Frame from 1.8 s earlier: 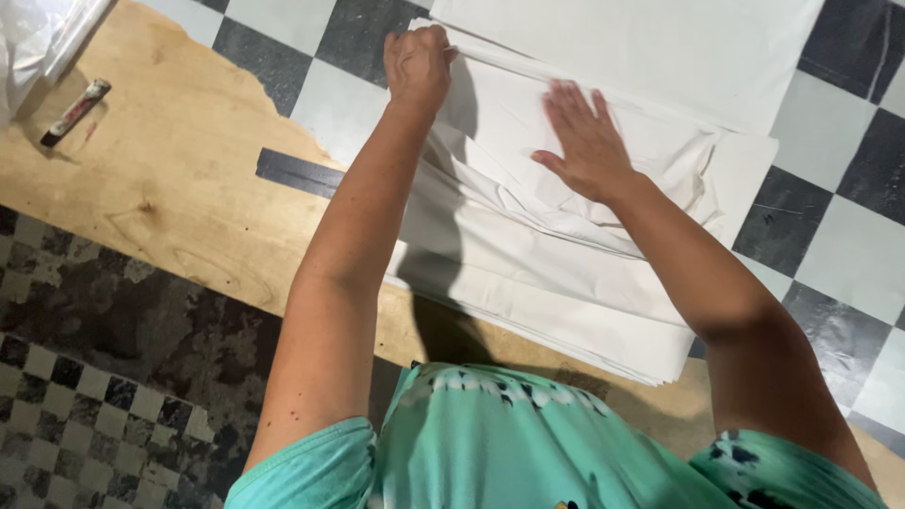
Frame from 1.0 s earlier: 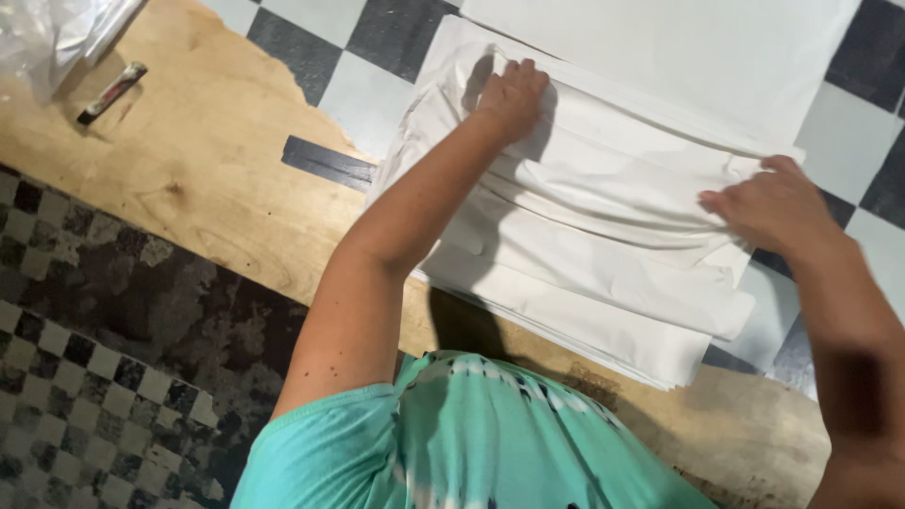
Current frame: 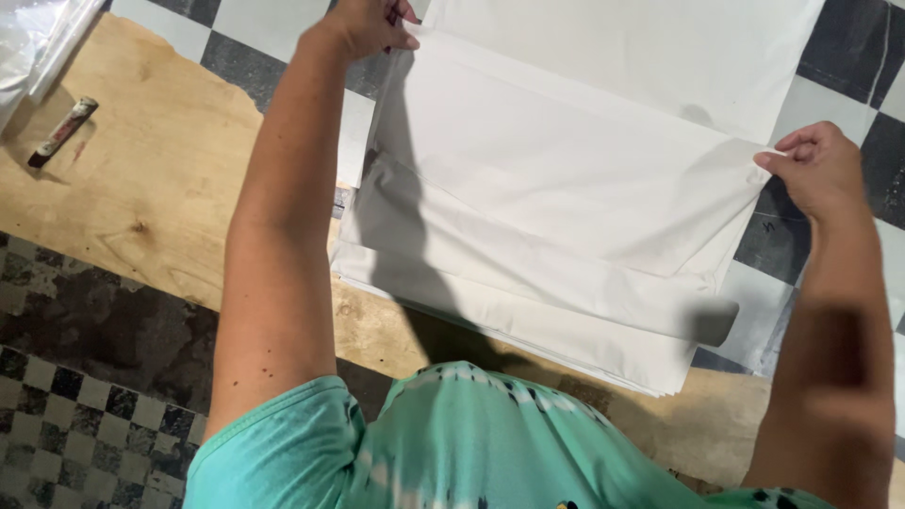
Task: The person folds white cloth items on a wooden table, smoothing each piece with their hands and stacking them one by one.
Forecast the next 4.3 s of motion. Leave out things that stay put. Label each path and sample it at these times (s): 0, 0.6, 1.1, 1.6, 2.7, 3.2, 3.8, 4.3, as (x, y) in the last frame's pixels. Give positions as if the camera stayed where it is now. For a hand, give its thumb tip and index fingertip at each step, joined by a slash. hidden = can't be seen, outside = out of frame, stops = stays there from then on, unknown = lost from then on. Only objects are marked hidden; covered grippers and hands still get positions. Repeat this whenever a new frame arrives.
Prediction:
white folded cloth: (559, 191) (559, 201) (554, 176) (542, 204) (537, 180) stops
left hand: (418, 49)/(408, 28) (506, 142)/(490, 91) (438, 163)/(422, 132) (355, 219)/(355, 218) (564, 100)/(579, 82) (614, 91)/(620, 87) (655, 115)/(647, 115) (569, 116)/(546, 86)
right hand: (758, 161)/(780, 152) (545, 188)/(575, 139) (697, 212)/(713, 203) (701, 316)/(722, 282) (683, 121)/(684, 104) (671, 106)/(678, 100) (630, 156)/(633, 175) (716, 143)/(747, 116)

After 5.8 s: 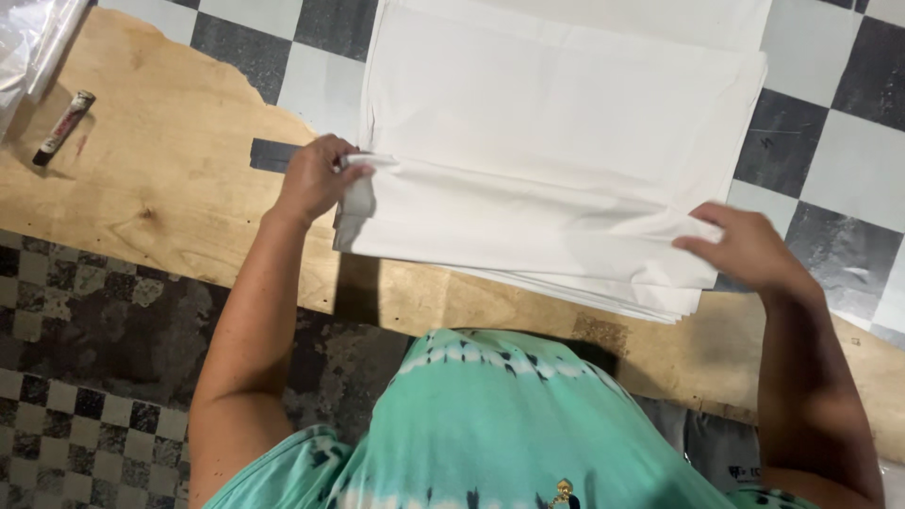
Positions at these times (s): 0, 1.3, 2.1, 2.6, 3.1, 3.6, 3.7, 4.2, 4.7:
white folded cloth: (544, 177) (561, 157) (597, 110) (590, 113) (562, 151) (569, 208) (597, 188) outside outside
left hand: (370, 171)/(355, 163) outside (415, 164)/(400, 171) (390, 150)/(386, 163) (389, 185)/(376, 178) (356, 157)/(372, 154) (353, 93)/(373, 102) outside outside
right hand: (677, 243)/(694, 216) (750, 68)/(773, 68) (721, 221)/(735, 234) (737, 221)/(746, 240) (711, 240)/(711, 259) (842, 251)/(836, 264) (862, 220)/(859, 233) (879, 25)/(888, 31) (778, 28)/(796, 29)

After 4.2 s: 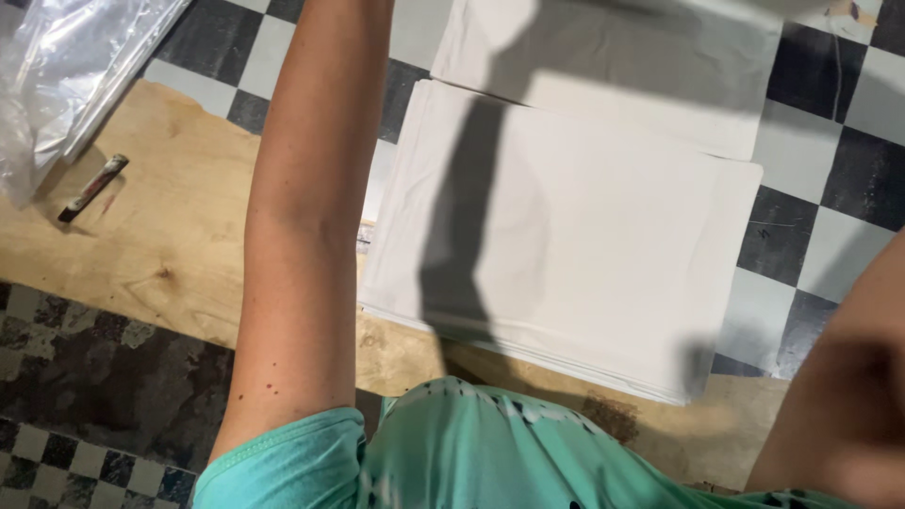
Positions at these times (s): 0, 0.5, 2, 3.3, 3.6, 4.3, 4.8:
white folded cloth: (636, 7) (607, 20) (634, 42) stops
white folded cloth: (563, 238) (563, 238) (580, 165) (573, 172) (564, 154) (572, 108) (548, 108)
left hand: outside/(389, 10) (431, 45)/(413, 55) (433, 166)/(419, 128) (452, 247)/(450, 246) (480, 154)/(480, 152) (490, 95)/(502, 77) (493, 102)/(496, 98)
right hand: (827, 128)/(837, 133) (744, 126)/(759, 127) (652, 118)/(652, 113) (577, 223)/(580, 222) (627, 130)/(622, 117) (594, 144)/(597, 153) (509, 130)/(506, 151)

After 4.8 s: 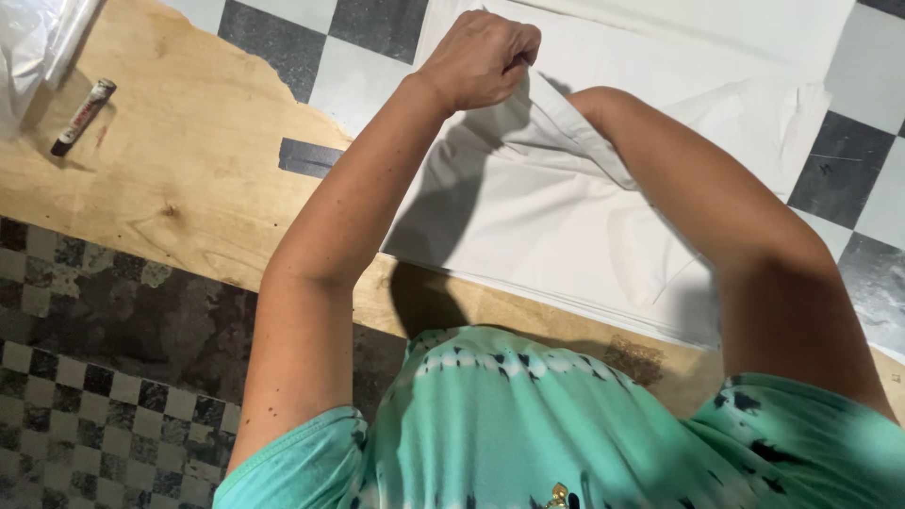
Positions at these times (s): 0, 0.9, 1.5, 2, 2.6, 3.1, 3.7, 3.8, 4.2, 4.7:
white folded cloth: (601, 177) (582, 186) (582, 189) (594, 183) (605, 166) (599, 170) (598, 172) (595, 169) (592, 197) (648, 6)
left hand: (514, 63)/(518, 58) (439, 27)/outside (500, 96)/(499, 38) (479, 285)/(479, 237) outside/(439, 2) (436, 56)/(419, 49) (384, 239)/(382, 250) (381, 234)/(378, 242) (384, 238)/(385, 241) outside
right hand: (531, 89)/(527, 113) (799, 121)/(842, 113) (648, 139)/(698, 89) (703, 233)/(712, 219) (828, 116)/(847, 107) (785, 155)/(814, 162) (735, 317)/(737, 327) (736, 318)/(741, 327) (738, 335)/(740, 336) outside

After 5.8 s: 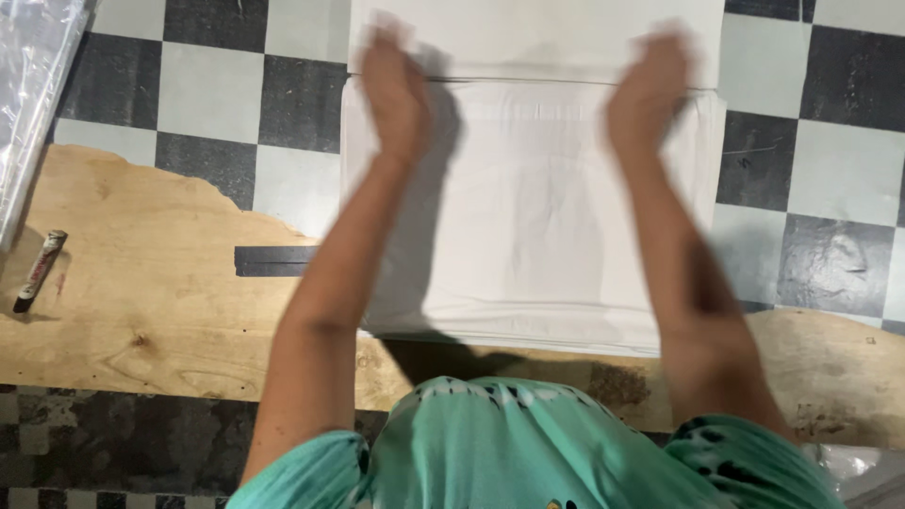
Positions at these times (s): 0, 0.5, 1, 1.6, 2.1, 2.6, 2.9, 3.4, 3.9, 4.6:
white folded cloth: (526, 212) (521, 195) (520, 191) (524, 183) stops
left hand: (414, 68)/(401, 38) (402, 129)/(394, 95) (459, 129)/(463, 125) (458, 169)/(455, 147) (421, 168)/(414, 151) (448, 191)/(428, 154) (424, 192)/(415, 168) (425, 170)/(409, 134) (506, 193)/(500, 178) (503, 206)/(494, 198)
right hand: (636, 68)/(647, 43) (593, 101)/(604, 82) (577, 145)/(589, 148) (600, 143)/(594, 131) (634, 171)/(642, 175) (616, 169)/(613, 168) (641, 192)/(637, 189) (645, 170)/(653, 171) (577, 188)/(583, 177) (580, 217)/(594, 201)

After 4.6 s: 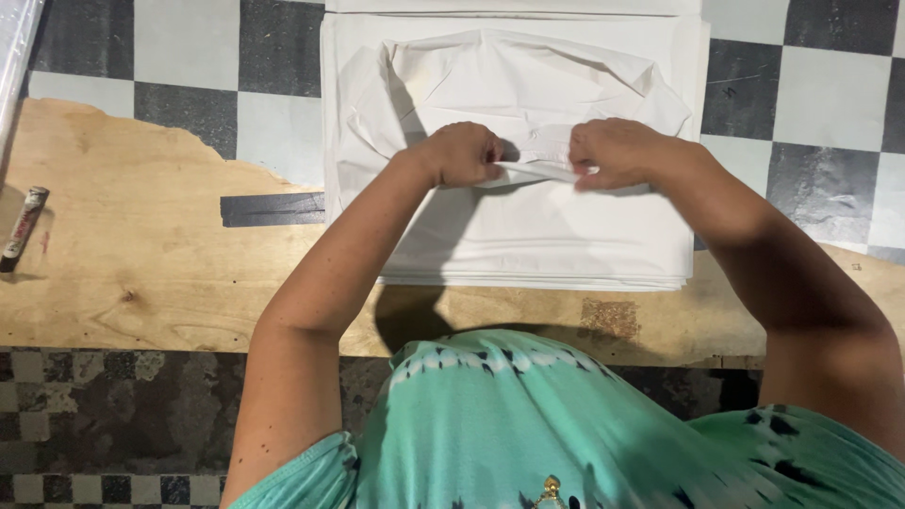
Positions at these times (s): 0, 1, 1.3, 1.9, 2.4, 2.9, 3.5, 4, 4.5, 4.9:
white folded cloth: (512, 156) (504, 158) (508, 146) (495, 146) (496, 155) (495, 155) (501, 158) (499, 169) (497, 166) (499, 159)
left hand: (495, 178)/(486, 170) (503, 162)/(506, 146) (443, 121)/(419, 93) (356, 67)/(338, 56) (328, 74)/(328, 55) (472, 148)/(456, 124) (548, 129)/(549, 63) (622, 115)/(627, 110) (610, 120)/(630, 70) (601, 83)/(609, 67)
right hand: (575, 188)/(590, 171) (564, 126)/(563, 89) (511, 93)/(511, 70) (385, 110)/(367, 88) (450, 131)/(422, 112) (544, 147)/(561, 142) (659, 97)/(671, 57) (669, 96)/(680, 88) (637, 86)/(670, 59) (639, 65)/(663, 44)

